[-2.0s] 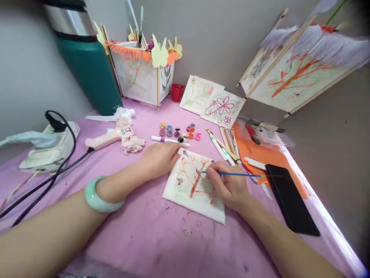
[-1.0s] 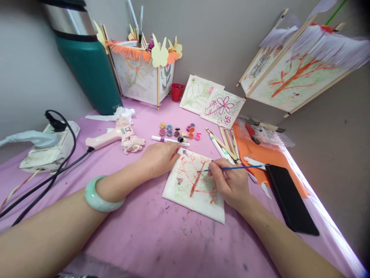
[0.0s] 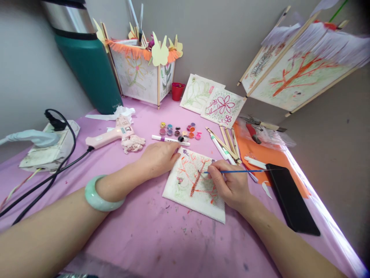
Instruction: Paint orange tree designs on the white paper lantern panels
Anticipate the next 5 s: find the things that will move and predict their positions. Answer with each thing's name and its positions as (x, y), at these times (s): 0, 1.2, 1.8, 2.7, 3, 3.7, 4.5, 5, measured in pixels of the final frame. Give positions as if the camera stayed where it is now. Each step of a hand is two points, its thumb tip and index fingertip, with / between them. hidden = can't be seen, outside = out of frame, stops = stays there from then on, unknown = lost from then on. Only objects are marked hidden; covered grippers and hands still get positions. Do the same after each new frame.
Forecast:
right hand: (211, 170)/(210, 176) (214, 165)/(211, 170) stops

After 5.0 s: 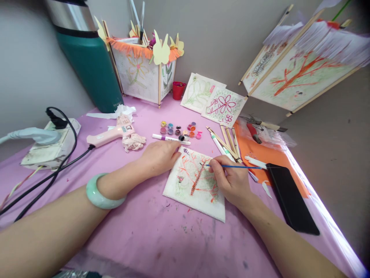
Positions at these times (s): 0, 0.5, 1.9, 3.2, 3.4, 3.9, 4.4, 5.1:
thin blue paintbrush: (235, 167) (235, 166) (234, 169) (236, 165) (236, 166) (236, 169) (234, 172) (233, 175)
right hand: (213, 163)/(210, 167) (213, 163)/(211, 168) (210, 167)/(208, 171) (214, 162)/(210, 166) (213, 163)/(210, 168) (213, 165)/(210, 168) (210, 169)/(207, 175) (208, 171)/(206, 175)

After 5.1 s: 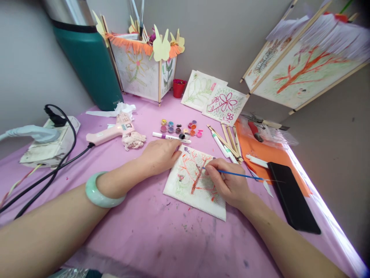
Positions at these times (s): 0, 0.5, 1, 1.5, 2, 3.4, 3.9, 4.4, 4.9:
thin blue paintbrush: (234, 174) (233, 171) (233, 173) (232, 173) (235, 166) (233, 169) (234, 168) (234, 169) (235, 166)
right hand: (209, 169)/(207, 174) (210, 168)/(206, 168) (209, 170)/(206, 173) (209, 172)/(207, 177) (212, 165)/(209, 166) (211, 167)/(208, 171) (211, 167)/(208, 172) (210, 168)/(207, 172) (214, 164)/(211, 170)

